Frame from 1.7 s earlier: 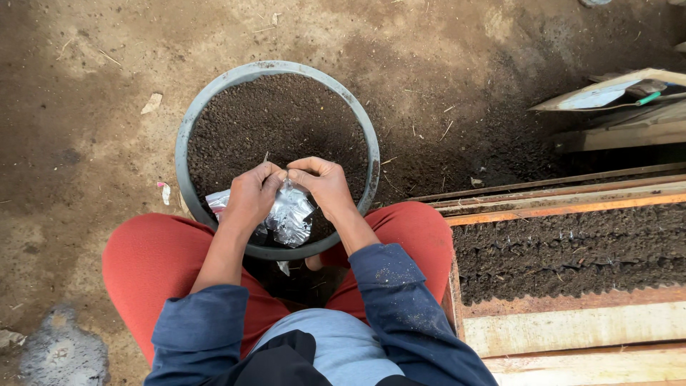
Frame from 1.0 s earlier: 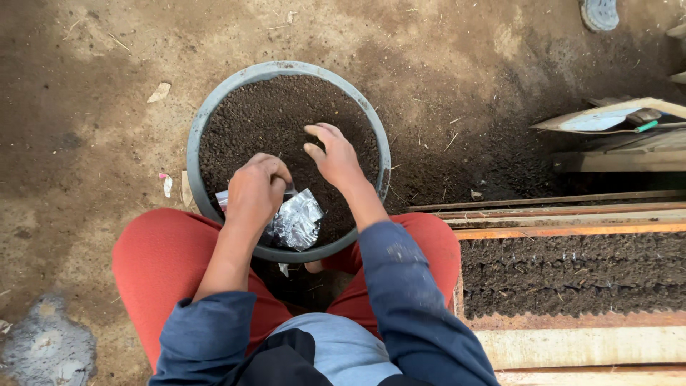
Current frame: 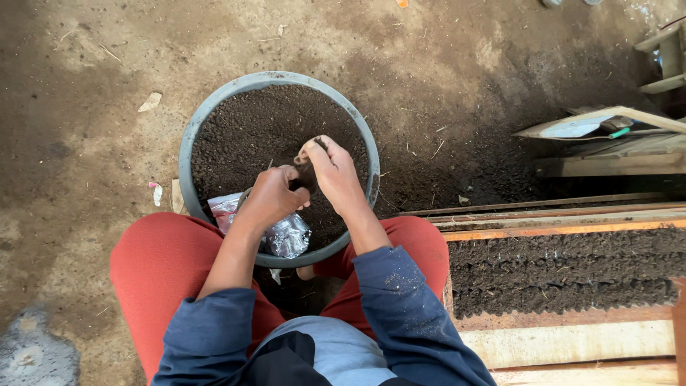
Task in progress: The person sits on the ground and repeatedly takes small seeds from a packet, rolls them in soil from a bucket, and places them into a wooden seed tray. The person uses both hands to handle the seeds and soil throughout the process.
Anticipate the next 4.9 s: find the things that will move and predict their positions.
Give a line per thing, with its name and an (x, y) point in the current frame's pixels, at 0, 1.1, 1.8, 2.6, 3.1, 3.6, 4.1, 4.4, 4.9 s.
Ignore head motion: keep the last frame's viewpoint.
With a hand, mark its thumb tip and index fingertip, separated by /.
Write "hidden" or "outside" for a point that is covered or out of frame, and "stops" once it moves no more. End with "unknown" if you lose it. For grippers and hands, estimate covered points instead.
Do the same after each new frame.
small clear plastic seedling bag: (297, 186) (476, 183) (670, 280) hidden hidden hidden hidden hidden hidden
small clear plastic seedling bag: hidden hidden hidden hidden (291, 209) (299, 200) (293, 191) (297, 197) (304, 199)
left hand: (305, 191)/(305, 184) (400, 195)/(404, 190) (578, 327)/(605, 314) (292, 196)/(297, 183) (283, 202)/(287, 200) (289, 185)/(294, 190) (287, 190)/(285, 201) (274, 188)/(288, 190) (303, 195)/(311, 191)
right hand: (310, 143)/(301, 154) (474, 195)/(482, 175) (664, 278)/(655, 275) (483, 178)/(486, 174) (302, 203)/(304, 183) (299, 187)/(300, 177) (286, 207)/(293, 208) (322, 173)/(323, 155) (325, 138)/(315, 140)

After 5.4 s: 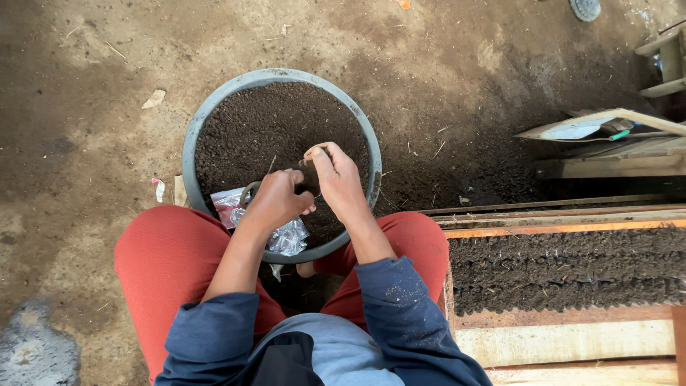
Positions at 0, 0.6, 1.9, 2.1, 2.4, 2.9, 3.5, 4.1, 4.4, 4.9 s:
small clear plastic seedling bag: (302, 188) (305, 174) (672, 292) (666, 288) (656, 273) hidden hidden hidden hidden hidden
left hand: (309, 196)/(312, 188) (292, 172)/(303, 151) (565, 308)/(563, 304) (570, 310)/(575, 308) (572, 319)/(600, 318) (395, 182)/(404, 179) (306, 183)/(297, 166) (304, 171)/(305, 166) (283, 184)/(287, 183) (290, 177)/(301, 174)
right hand: (315, 149)/(305, 154) (309, 185)/(307, 151) (664, 298)/(677, 292) (667, 293)/(667, 284) (667, 268)/(658, 272) (605, 216)/(608, 208) (316, 170)/(323, 158) (304, 183)/(318, 180) (294, 169)/(298, 161) (313, 132)/(309, 133)

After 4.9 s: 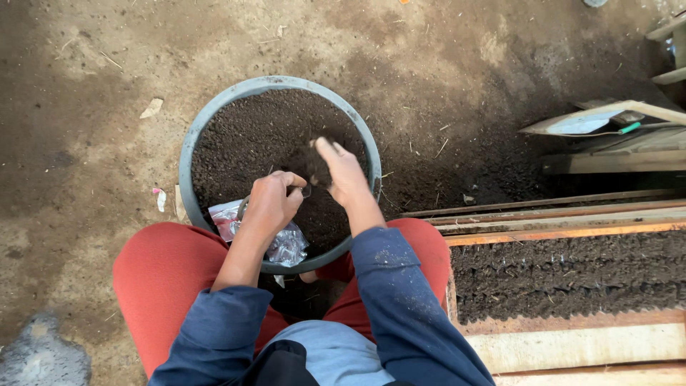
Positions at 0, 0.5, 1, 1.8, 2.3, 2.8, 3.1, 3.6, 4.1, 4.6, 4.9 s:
small clear plastic seedling bag: (300, 191) (304, 190) (308, 192) (606, 233) outside outside outside outside outside hidden hidden
left hand: (295, 190)/(306, 187) (311, 193)/(307, 177) (312, 196)/(324, 180) (438, 224)/(446, 217) (571, 322)/(578, 315) (588, 327)/(599, 321) (602, 328)/(626, 324) (594, 322)/(613, 312) (586, 323)/(599, 304) (368, 219)/(376, 198) (396, 273)/(412, 266)
right hand: (316, 145)/(312, 145) (322, 144)/(311, 154) (309, 205)/(305, 159) (586, 238)/(605, 223) outside outside outside outside outside (570, 315)/(580, 310) (532, 317)/(529, 309)

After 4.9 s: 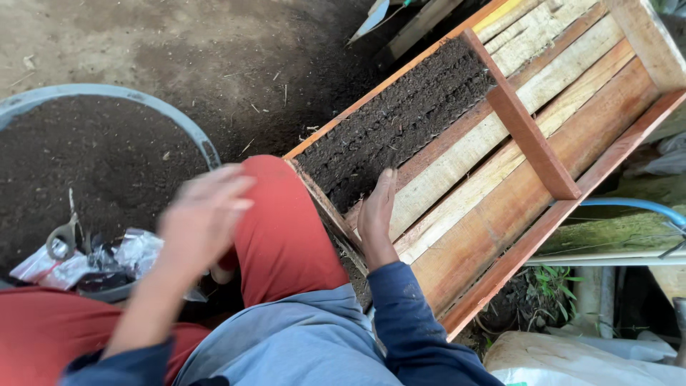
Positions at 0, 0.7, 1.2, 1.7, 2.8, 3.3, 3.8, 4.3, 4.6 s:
small clear plastic seedling bag: hidden hidden (147, 227) (92, 195) (144, 218) (136, 202) (133, 204) (139, 202) (138, 199)
left hand: (244, 201)/(254, 186) (107, 199)/(102, 185) (139, 220)/(134, 221) (91, 198)/(109, 208) (141, 215)/(145, 209) (139, 206)/(124, 190) (136, 201)/(144, 211) (133, 203)/(147, 199) (146, 198)/(157, 188)
right hand: (391, 171)/(397, 170) (227, 181)/(232, 178) (146, 217)/(148, 205) (104, 188)/(131, 207) (119, 148)/(134, 149) (132, 191)/(127, 178) (143, 214)/(148, 208) (158, 198)/(154, 176) (137, 130)/(133, 138)

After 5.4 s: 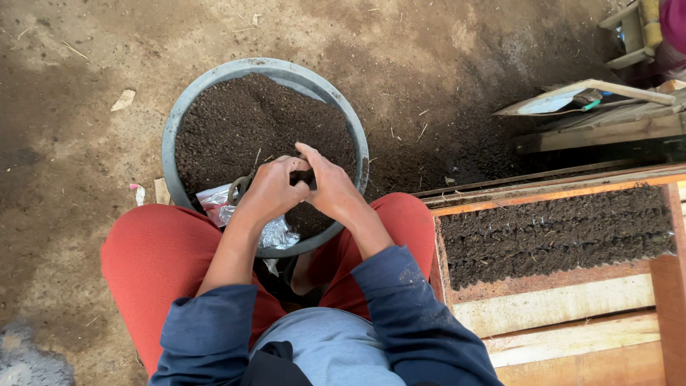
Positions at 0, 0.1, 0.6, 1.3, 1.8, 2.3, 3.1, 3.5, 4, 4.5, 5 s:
small clear plastic seedling bag: (301, 178) (302, 176) (298, 190) (468, 301) (453, 296) (455, 304) stops
left hand: (302, 180)/(307, 163) (299, 177)/(306, 162) (294, 197)/(298, 189) (443, 306)/(452, 303) (430, 290)/(436, 287) (265, 213)/(262, 201) (283, 179)/(282, 186) (285, 173)/(284, 189) (266, 183)/(271, 186) (288, 178)/(298, 175) (304, 181)/(300, 166)
right hand: (308, 187)/(301, 144) (302, 184)/(300, 148) (306, 193)/(303, 171) (458, 303)/(463, 291) (455, 284)/(454, 298) (323, 209)/(328, 205) (296, 180)/(300, 161) (292, 179)/(294, 176) (281, 178)/(280, 176) (309, 136)/(310, 133) (316, 131)/(305, 137)

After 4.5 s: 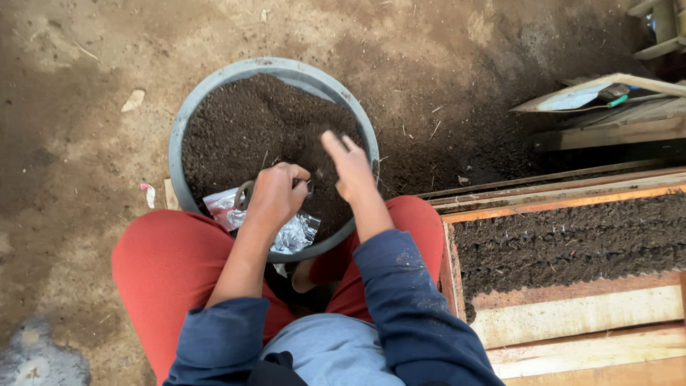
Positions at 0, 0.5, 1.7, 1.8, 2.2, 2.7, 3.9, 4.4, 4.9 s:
small clear plastic seedling bag: (304, 186) (310, 186) (371, 198) (425, 214) (496, 312) (475, 297) (482, 307) stops
small clear plastic seedling bag: hidden hidden hidden hidden hidden hidden (308, 201) (307, 179) (297, 182)
left hand: (299, 181)/(309, 177) (316, 185)/(312, 169) (328, 196)/(331, 190) (352, 206)/(355, 198) (460, 311)/(470, 310) (466, 308)/(458, 308) (303, 175)/(299, 187) (295, 157)/(293, 169) (292, 170)/(286, 188)
right hand: (322, 138)/(322, 133) (329, 133)/(318, 139) (365, 203)/(364, 184) (414, 225)/(416, 203) (484, 316)/(491, 307) (476, 289)/(478, 297) (305, 183)/(305, 182) (305, 168)/(307, 172) (298, 187)/(302, 187)

